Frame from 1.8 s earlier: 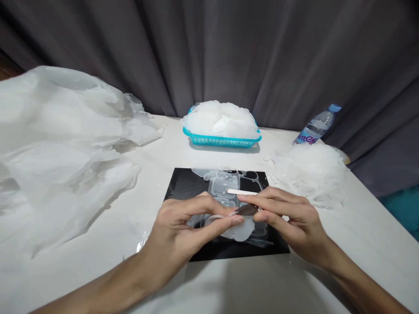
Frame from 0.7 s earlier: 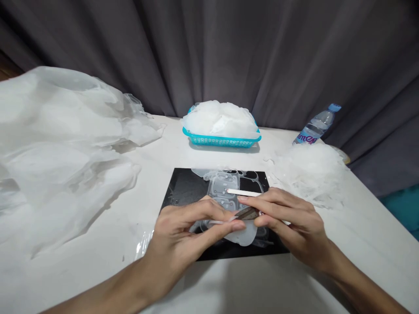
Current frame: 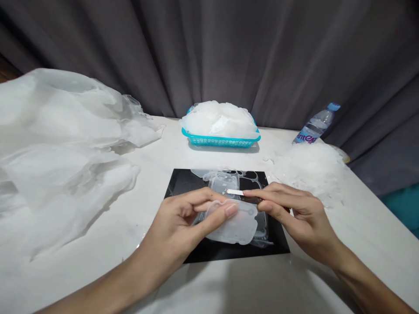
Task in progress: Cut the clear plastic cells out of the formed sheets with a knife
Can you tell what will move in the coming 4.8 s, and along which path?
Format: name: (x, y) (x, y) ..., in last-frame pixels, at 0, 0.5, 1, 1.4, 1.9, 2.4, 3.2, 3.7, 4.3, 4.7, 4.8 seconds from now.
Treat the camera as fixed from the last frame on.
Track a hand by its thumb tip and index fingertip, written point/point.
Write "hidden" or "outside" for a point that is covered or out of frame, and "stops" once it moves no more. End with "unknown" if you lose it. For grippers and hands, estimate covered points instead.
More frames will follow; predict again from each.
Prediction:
pink thread snips: (252, 201) (252, 207) (250, 207) (250, 207) (250, 208) (249, 208) (252, 207) (253, 208) (252, 210) (264, 189) (263, 184)
left hand: (237, 207)/(238, 215) (235, 217)/(234, 226) (233, 217)/(231, 226) (233, 219)/(232, 226) (231, 220)/(230, 225) (230, 220)/(229, 225) (233, 217)/(232, 226) (233, 218)/(231, 226) (234, 219)/(232, 226) (237, 214)/(235, 224) (238, 215)/(235, 225)
right hand: (258, 204)/(244, 193) (257, 209)/(241, 198) (258, 209)/(241, 198) (257, 209)/(241, 199) (256, 211)/(240, 200) (255, 212)/(240, 200) (258, 209)/(242, 198) (257, 211)/(242, 196) (259, 214)/(241, 202) (266, 193)/(252, 186) (264, 185)/(252, 183)

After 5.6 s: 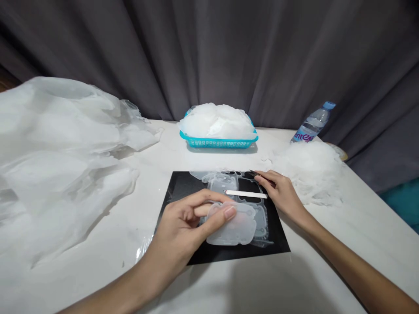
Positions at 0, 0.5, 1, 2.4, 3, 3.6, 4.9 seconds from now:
white-handled craft knife: (244, 194) (244, 194) (244, 194) (254, 175) (257, 174) (243, 199) (238, 225)
formed clear plastic sheet: (236, 200) (236, 200) (236, 200) (231, 205) (227, 208) (229, 215) (224, 232)
left hand: (237, 207)/(236, 207) (235, 210)/(234, 203) (233, 210)/(229, 205) (226, 222)/(217, 204) (214, 218)/(219, 198) (214, 216)/(217, 175) (211, 234)/(224, 207)
right hand: (257, 176)/(251, 175) (254, 178)/(251, 175) (252, 179)/(252, 178) (258, 182)/(260, 188) (250, 183)/(255, 183) (232, 212)/(236, 218) (217, 226)/(213, 228)

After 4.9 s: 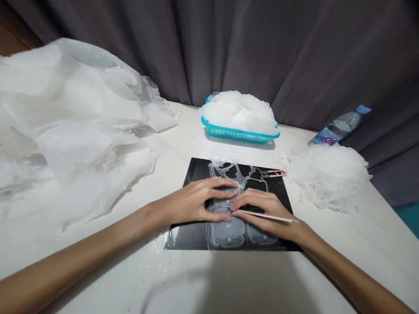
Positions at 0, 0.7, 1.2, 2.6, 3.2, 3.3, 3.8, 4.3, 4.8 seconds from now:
white-handled craft knife: (264, 215) (261, 221) (271, 226) (266, 219) (274, 229) (275, 229) (273, 226) (260, 231) (266, 206)
left hand: (230, 221)/(243, 197) (230, 222)/(242, 199) (230, 221)/(243, 194) (231, 221)/(243, 193) (231, 220)/(243, 193) (231, 220)/(243, 193) (230, 219)/(242, 193) (231, 219)/(244, 193) (230, 220)/(238, 173)
right hand: (238, 214)/(233, 215) (236, 217)/(231, 218) (245, 216)/(239, 217) (241, 215)/(237, 216) (249, 213)/(245, 218) (250, 213)/(245, 218) (246, 214)/(243, 216) (237, 213)/(231, 201) (242, 190)/(236, 190)

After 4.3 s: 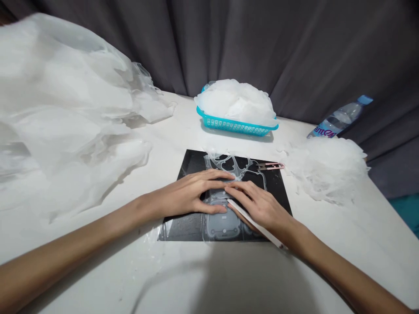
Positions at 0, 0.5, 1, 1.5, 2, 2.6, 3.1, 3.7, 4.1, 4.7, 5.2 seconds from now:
white-handled craft knife: (255, 223) (261, 198) (277, 166) (260, 197) (251, 197) (251, 201) (254, 202) (243, 208) (245, 200) (229, 194) (223, 202)
formed clear plastic sheet: (236, 218) (237, 208) (236, 199) (235, 199) (236, 198) (236, 199) (236, 198) (233, 209) (218, 188) (218, 199) (214, 199)
clear plastic cell: hidden (222, 184) (226, 171) (223, 168) (222, 168) (220, 168) (220, 168) (211, 188) (185, 159) (189, 185) (188, 187)
left hand: (226, 212)/(239, 186) (225, 212)/(234, 165) (235, 184)/(236, 167) (235, 167)/(234, 160) (232, 162)/(232, 151) (231, 166)/(228, 151) (231, 168)/(228, 152) (229, 172)/(219, 178) (189, 141)/(181, 149) (210, 168)/(193, 173) (209, 176)/(206, 181)
right hand: (231, 205)/(226, 194) (237, 182)/(231, 182) (243, 170)/(238, 166) (241, 171)/(235, 164) (244, 175)/(237, 178) (242, 177)/(237, 183) (241, 180)/(238, 185) (239, 182)/(232, 184) (241, 177)/(237, 180) (214, 176)/(207, 172) (211, 180)/(210, 179)

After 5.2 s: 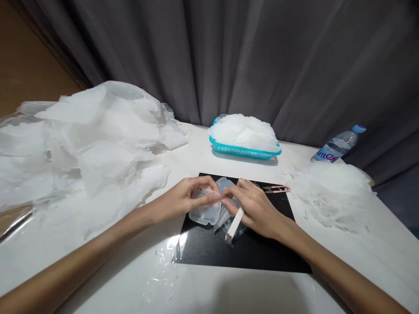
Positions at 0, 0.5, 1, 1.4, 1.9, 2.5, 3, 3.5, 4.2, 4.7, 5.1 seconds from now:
white-handled craft knife: (235, 223) (239, 206) (252, 219) (258, 231) (290, 150) (271, 133) (259, 256) (264, 263) (275, 244) (270, 230) (303, 225)
formed clear plastic sheet: (227, 220) (230, 217) (233, 229) (233, 229) (238, 211) (239, 218) (230, 213) (231, 213) (235, 223) (236, 206) (240, 196)
clear plastic cell: (206, 208) (206, 199) (217, 211) (227, 201) (274, 138) hidden hidden hidden hidden hidden hidden
left hand: (224, 198)/(220, 202) (213, 178)/(210, 182) (227, 195)/(222, 198) (223, 199)/(223, 202) (233, 236)/(235, 213) (224, 200)/(220, 211) (224, 196)/(211, 205) (221, 164)/(213, 165) (224, 208)/(235, 186) (222, 177)/(224, 160) (252, 233)/(257, 217)
right hand: (225, 201)/(224, 201) (232, 190)/(230, 194) (227, 207)/(228, 203) (237, 206)/(231, 203) (281, 134)/(281, 137) (263, 125)/(264, 132) (240, 239)/(243, 237) (247, 242)/(252, 243) (264, 239)/(257, 227) (261, 219)/(255, 208) (295, 217)/(266, 222)

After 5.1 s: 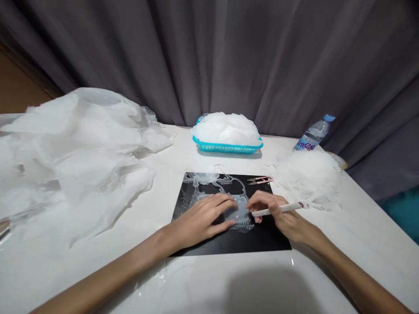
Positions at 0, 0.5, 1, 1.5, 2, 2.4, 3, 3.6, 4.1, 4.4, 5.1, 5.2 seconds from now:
white-handled craft knife: (275, 209) (273, 224) (273, 229) (271, 230) (271, 235) (281, 234) (279, 237) (270, 241) (272, 220) (275, 222) (283, 232) (283, 230)
left hand: (235, 223)/(240, 209) (238, 226)/(243, 217) (239, 226)/(242, 216) (236, 228)/(241, 216) (235, 224)/(241, 215) (236, 224)/(243, 215) (233, 230)/(243, 227) (236, 232)/(239, 235) (237, 231)/(239, 235) (234, 219)/(236, 218) (230, 226)/(236, 230) (231, 229)/(235, 233)
right hand: (266, 204)/(246, 212) (250, 226)/(248, 227) (250, 229)/(246, 230) (248, 230)/(245, 230) (248, 231)/(244, 232) (255, 229)/(251, 231) (254, 231)/(250, 232) (248, 226)/(240, 219) (249, 206)/(242, 207) (251, 217)/(242, 214) (256, 222)/(244, 214) (256, 221)/(245, 213)

